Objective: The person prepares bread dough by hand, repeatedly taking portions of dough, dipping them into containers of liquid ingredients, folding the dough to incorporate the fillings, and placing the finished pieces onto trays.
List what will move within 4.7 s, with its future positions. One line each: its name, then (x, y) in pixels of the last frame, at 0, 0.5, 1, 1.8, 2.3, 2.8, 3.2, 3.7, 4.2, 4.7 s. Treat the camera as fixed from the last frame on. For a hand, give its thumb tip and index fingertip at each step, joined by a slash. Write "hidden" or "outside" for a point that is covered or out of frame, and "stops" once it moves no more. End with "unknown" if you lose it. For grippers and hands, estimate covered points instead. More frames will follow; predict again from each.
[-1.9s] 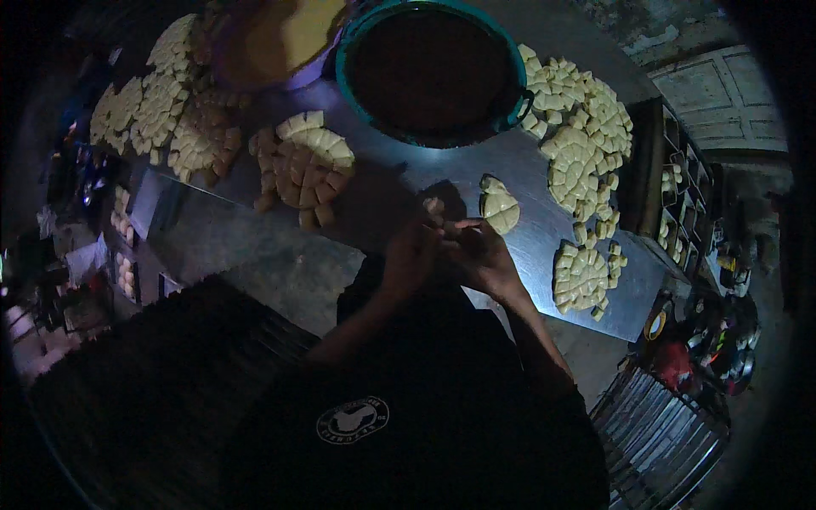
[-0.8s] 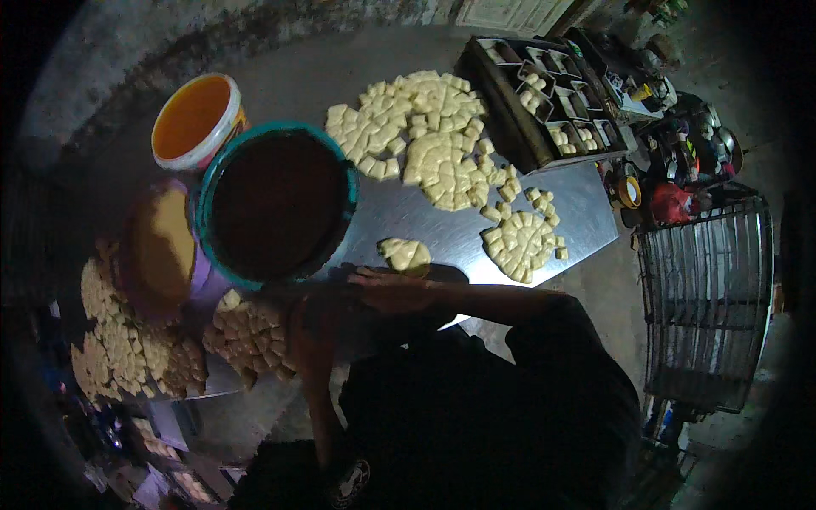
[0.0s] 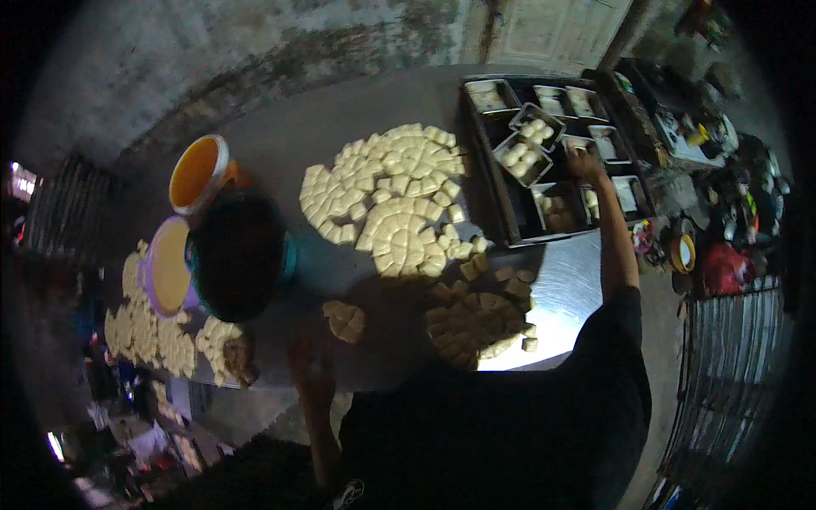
pale dough piece: hidden (462, 208) (363, 326) (211, 381) (244, 292) (234, 310) (224, 353) (271, 387) (316, 431) (282, 418)
left hand: (326, 353)/(317, 341) (379, 354)/(371, 339) (354, 340)/(338, 329) (212, 386)/(211, 355) (231, 340)/(225, 325) (232, 342)/(236, 329) (208, 347)/(225, 338) (273, 391)/(264, 371) (320, 414)/(316, 400) (280, 404)/(291, 393)
right hand: (572, 149)/(579, 132) (458, 220)/(461, 214) (374, 326)/(362, 312) (216, 375)/(216, 338) (258, 299)/(238, 295) (234, 302)/(234, 295) (237, 347)/(235, 337) (295, 392)/(286, 381) (331, 430)/(313, 428) (294, 431)/(266, 404)

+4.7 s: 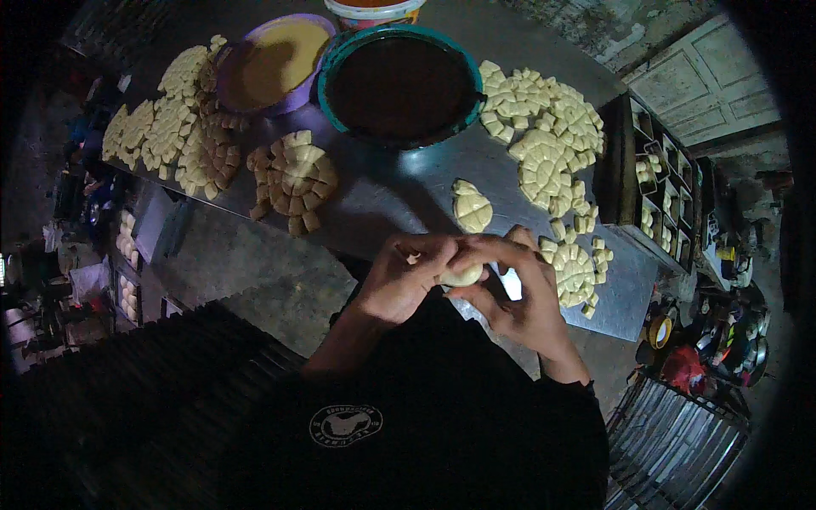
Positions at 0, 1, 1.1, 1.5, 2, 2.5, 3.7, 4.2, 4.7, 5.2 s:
pale dough piece: (462, 274) (394, 210) stops
pale dough piece: (462, 187) (463, 194) (480, 186) (542, 206) (477, 276) (383, 123) (369, 141) (455, 210) (495, 251) (428, 253)
left hand: (448, 256)/(469, 247) (422, 255)/(428, 246) (426, 264)/(432, 252) (426, 230)/(426, 208) (488, 303)/(503, 274) (372, 184)/(374, 176) (373, 172)/(367, 135) (441, 186)/(450, 185) (472, 261)/(481, 240) (428, 258)/(433, 267)
right hand: (455, 297)/(472, 244) (468, 200)/(466, 183) (487, 187)/(487, 176) (546, 216)/(547, 198) (476, 263)/(494, 204) (408, 136)/(373, 111) (397, 175)/(374, 134) (471, 219)/(454, 206) (498, 248)/(500, 228) (426, 268)/(431, 230)

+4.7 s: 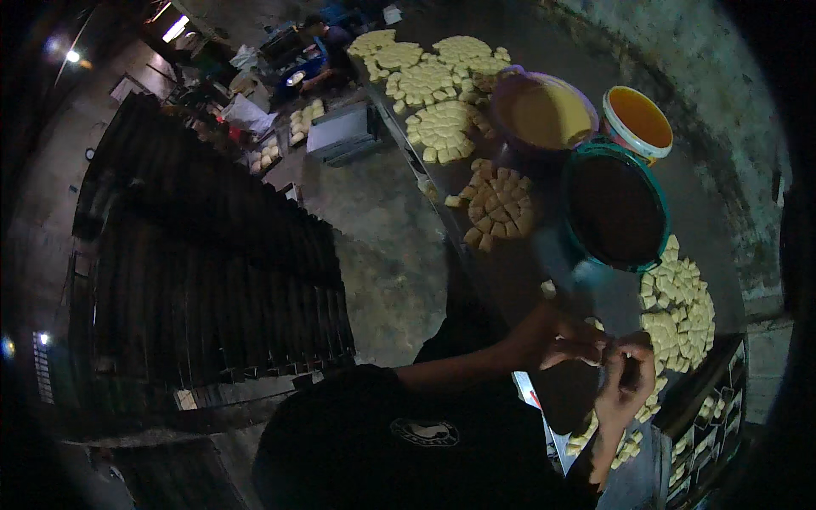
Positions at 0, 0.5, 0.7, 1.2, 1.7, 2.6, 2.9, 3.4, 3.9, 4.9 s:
pale dough piece: (604, 357) (550, 332) (539, 315) (557, 293) (556, 280) stops
pale dough piece: hidden (485, 243) (485, 243) (485, 243) (487, 251) (476, 221) (468, 202) (521, 133) (504, 129) (535, 235)
left hand: (583, 355)/(599, 345) (544, 337)/(539, 347) (538, 316)/(535, 319) (482, 222)/(487, 220) (463, 267)/(469, 240) (576, 319)/(593, 299) (501, 216)/(519, 194) (486, 175)/(496, 182) (484, 150)/(498, 153) (533, 231)/(542, 224)
right hand: (608, 356)/(619, 344) (540, 341)/(565, 319) (534, 322)/(548, 308) (558, 296)/(561, 291) (482, 256)/(488, 251) (574, 303)/(586, 272) (500, 206)/(516, 170) (529, 142)/(523, 129) (518, 122)/(525, 117) (549, 268)/(537, 239)

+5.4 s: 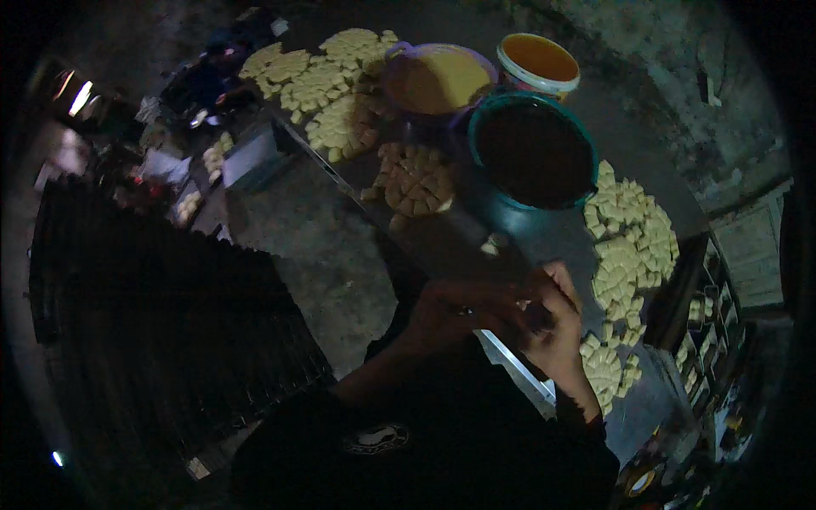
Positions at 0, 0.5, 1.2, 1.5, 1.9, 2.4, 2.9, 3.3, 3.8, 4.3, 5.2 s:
pale dough piece: (491, 310) (478, 307) (511, 275) (506, 265) stops
pale dough piece: (398, 223) (398, 223) (398, 223) (398, 223) (415, 220) (500, 254) (484, 233) (503, 170) (481, 171) (446, 153) (531, 331)
left hand: (494, 315)/(512, 295) (473, 302)/(482, 305) (445, 269)/(446, 266) (428, 283)/(425, 280) (416, 252)/(412, 245) (499, 245)/(495, 226) (500, 257)/(481, 198) (462, 221)/(469, 221) (453, 182)/(469, 186) (432, 171)/(440, 154) (513, 319)/(520, 319)
right hand: (511, 307)/(520, 286) (471, 320)/(487, 294) (518, 283)/(518, 272) (448, 250)/(439, 242) (419, 224)/(415, 218) (512, 249)/(510, 234) (502, 236)/(512, 191) (515, 188)/(503, 168) (499, 170)/(504, 157) (455, 190)/(461, 157) (539, 346)/(550, 339)

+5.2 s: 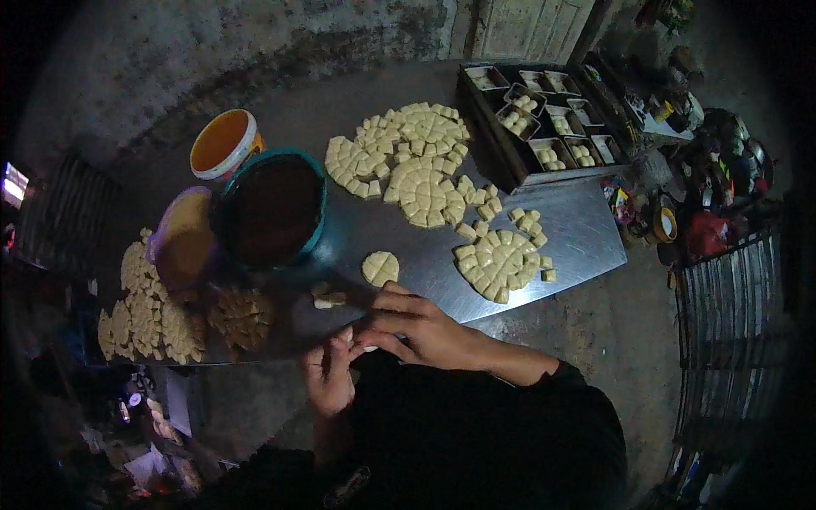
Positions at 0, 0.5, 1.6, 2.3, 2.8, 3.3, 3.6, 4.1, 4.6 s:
pale dough piece: (323, 303) (323, 303) hidden hidden (494, 117) hidden hidden hidden hidden
pale dough piece: (320, 289) (320, 289) hidden hidden (502, 111) hidden hidden hidden hidden
pale dough piece: (337, 298) (337, 298) hidden hidden (502, 131) hidden hidden hidden hidden
pale dough piece: (356, 342) (384, 351) (349, 290) (443, 194) (510, 127) hidden hidden hidden hidden
left hand: (350, 342)/(355, 335) (376, 351)/(387, 345) (360, 296)/(350, 261) (303, 297)/(293, 283) (373, 288)/(364, 275) (370, 299)/(358, 290) (366, 319)/(356, 311) (284, 369)/(277, 361) (251, 378)/(244, 377)
right hand: (369, 345)/(366, 334) (389, 367)/(373, 339) (338, 292)/(336, 260) (348, 271)/(343, 270) (512, 97)/(492, 107) (484, 77)/(484, 69) (376, 140)/(370, 140) (241, 343)/(230, 340) (241, 348)/(235, 344)

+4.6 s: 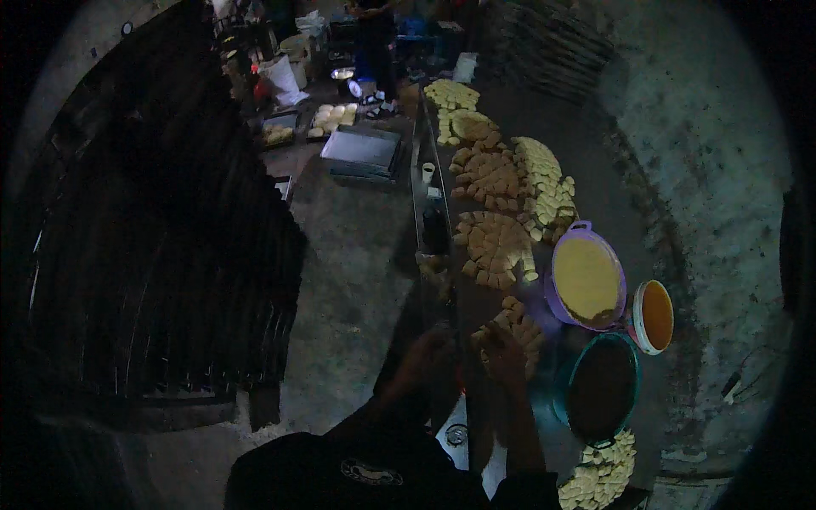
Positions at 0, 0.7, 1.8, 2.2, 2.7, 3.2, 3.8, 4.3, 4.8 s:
pale dough piece: (481, 338) (577, 487) (595, 406) (589, 399) (583, 416) outside outside (540, 483) (568, 448)
left hand: (454, 353)/(453, 340) (581, 482)/(588, 473) (550, 414)/(556, 395) (544, 377)/(545, 378) (550, 393)/(554, 387) (551, 499)/(548, 502) outside (548, 470)/(546, 464) (560, 436)/(565, 437)
right hand: (485, 344)/(486, 331) (566, 471)/(575, 460) (583, 418)/(590, 403) (579, 410)/(584, 399) (584, 419)/(586, 410) outside outside (549, 484)/(549, 481) (552, 459)/(584, 440)

